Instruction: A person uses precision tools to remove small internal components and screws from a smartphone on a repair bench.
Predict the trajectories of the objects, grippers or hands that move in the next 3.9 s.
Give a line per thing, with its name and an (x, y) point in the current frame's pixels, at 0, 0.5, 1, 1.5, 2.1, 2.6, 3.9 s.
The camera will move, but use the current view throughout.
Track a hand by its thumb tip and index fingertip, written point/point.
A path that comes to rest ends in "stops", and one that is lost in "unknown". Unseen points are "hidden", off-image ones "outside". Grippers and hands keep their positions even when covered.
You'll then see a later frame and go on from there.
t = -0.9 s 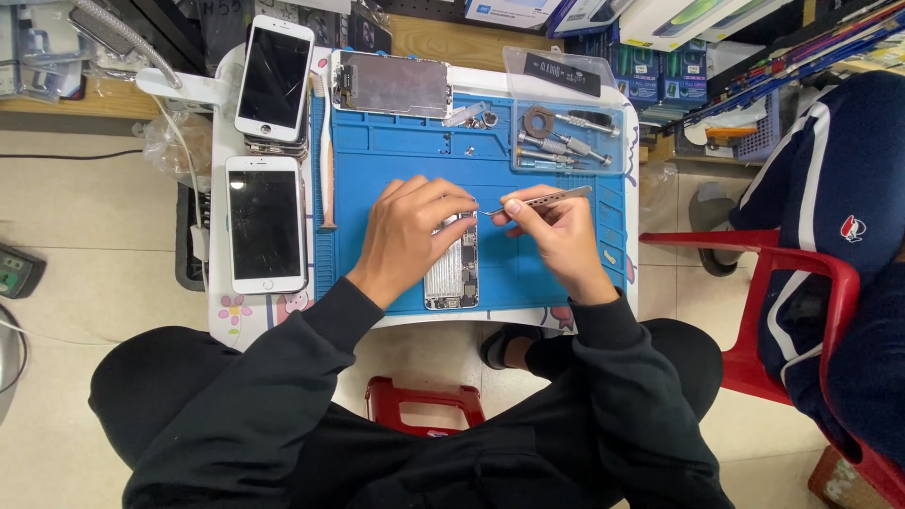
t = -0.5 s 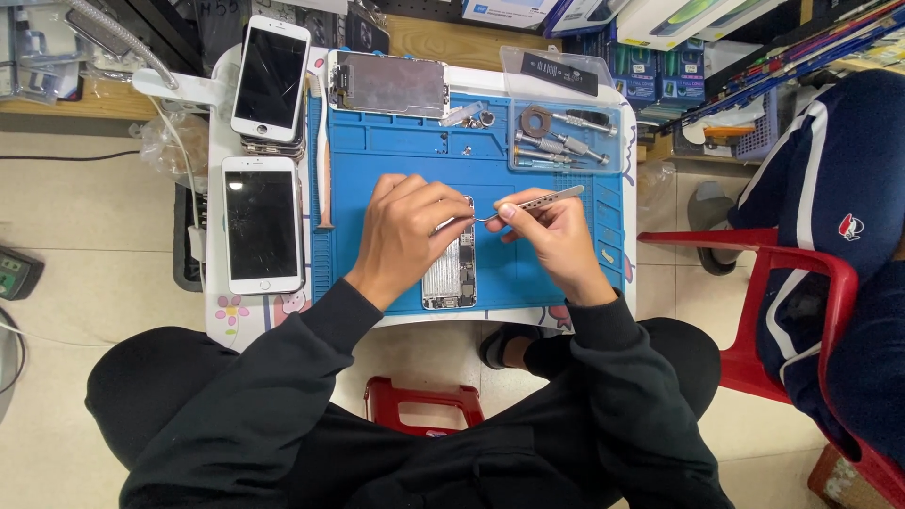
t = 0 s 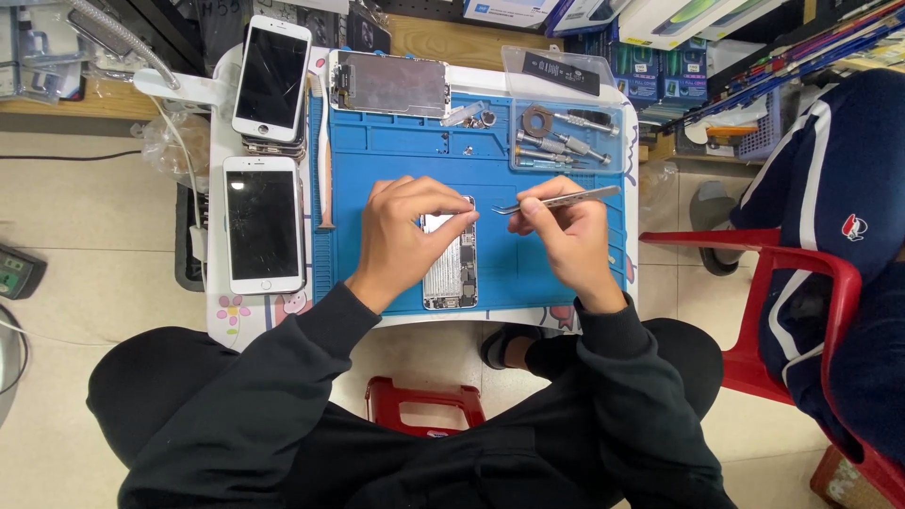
curved metal tweezers: (560, 199) (549, 224) (541, 234) (539, 235) (537, 236) (538, 209) (523, 184)
left hand: (467, 213)/(471, 213) (469, 215)/(473, 210) (470, 216)/(475, 213) (470, 216)/(474, 216) (469, 216)/(476, 213) (463, 221)/(468, 197) (445, 257)/(453, 222)
right hand: (523, 201)/(517, 201) (508, 212)/(514, 212) (497, 221)/(499, 226) (497, 222)/(497, 228) (495, 219)/(495, 226) (510, 193)/(509, 194) (502, 172)/(501, 166)

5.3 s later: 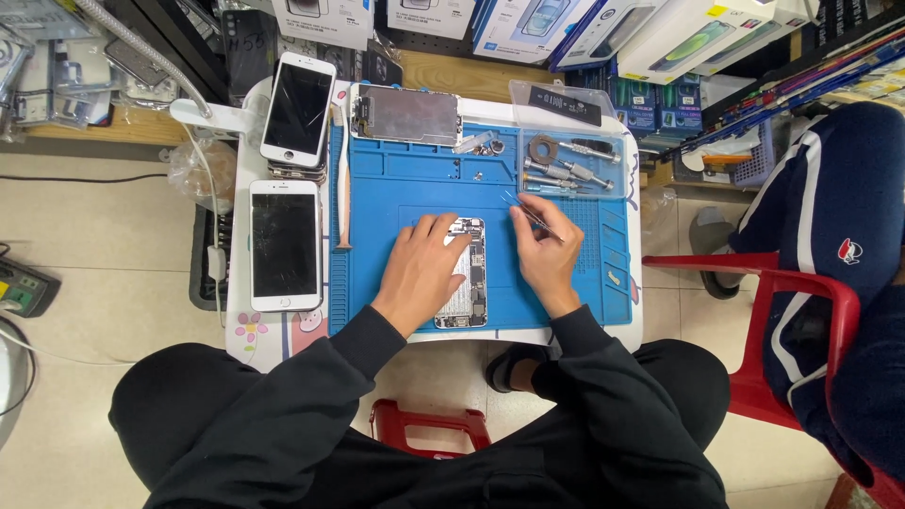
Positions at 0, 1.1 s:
right hand: (514, 206)/(517, 198) (574, 231)/(547, 199)

